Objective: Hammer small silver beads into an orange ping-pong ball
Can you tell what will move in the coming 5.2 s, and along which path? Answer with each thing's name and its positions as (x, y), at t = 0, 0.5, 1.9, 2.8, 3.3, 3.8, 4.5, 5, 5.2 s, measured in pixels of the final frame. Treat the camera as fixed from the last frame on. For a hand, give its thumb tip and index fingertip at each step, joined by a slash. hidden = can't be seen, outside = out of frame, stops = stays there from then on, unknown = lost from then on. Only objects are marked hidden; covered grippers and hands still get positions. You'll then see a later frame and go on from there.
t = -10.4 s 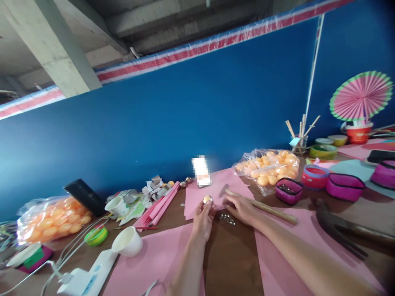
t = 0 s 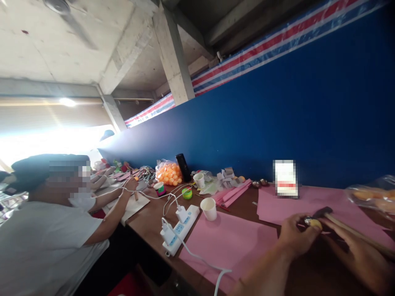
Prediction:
orange ping-pong ball studded with silver beads: (314, 224) (315, 225) (299, 216) (309, 220) (312, 221) (313, 223) stops
left hand: (321, 227)/(315, 218) (319, 225)/(317, 219) (303, 214)/(299, 209) (314, 221)/(307, 210) (315, 223)/(308, 211) (316, 223)/(312, 215) (321, 227)/(312, 212) (322, 227)/(311, 212) (318, 225)/(311, 213)
right hand: (324, 237)/(319, 218) (322, 234)/(320, 220) (332, 236)/(323, 233) (333, 227)/(328, 228) (333, 225)/(327, 226) (331, 226)/(324, 227) stops

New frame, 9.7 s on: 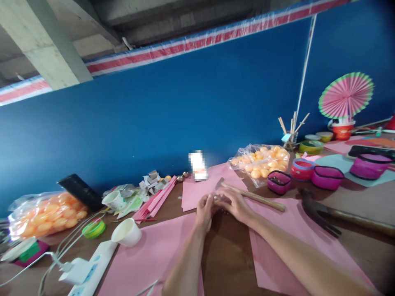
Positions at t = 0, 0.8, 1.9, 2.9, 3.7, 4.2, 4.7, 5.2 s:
orange ping-pong ball studded with silver beads: (214, 198) (219, 198) (217, 197) (218, 196) (198, 191) stops
small hammer with light wooden handle: (251, 195) (251, 195) (251, 195) (251, 195) (247, 188) (234, 194) stops
left hand: (213, 195)/(216, 195) (215, 195)/(217, 194) (216, 196)/(217, 194) (219, 198)/(217, 191) (197, 191)/(197, 189) stops
right hand: (219, 201)/(215, 194) (221, 198)/(217, 192) (220, 198)/(216, 191) (223, 192)/(218, 188) (239, 184)/(238, 185) (227, 193)/(221, 187) stops

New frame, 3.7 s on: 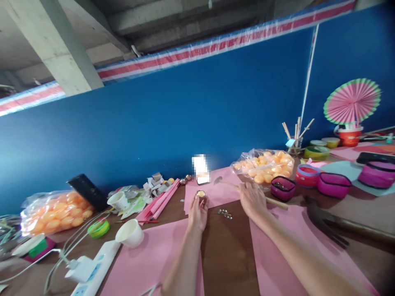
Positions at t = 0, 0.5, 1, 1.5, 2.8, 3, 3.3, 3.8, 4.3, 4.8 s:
small hammer with light wooden handle: (250, 193) (237, 198) stops
right hand: (242, 189)/(241, 190) (230, 198)/(223, 191) (231, 197)/(223, 190) (230, 197)/(224, 189) (229, 199)/(222, 191) stops

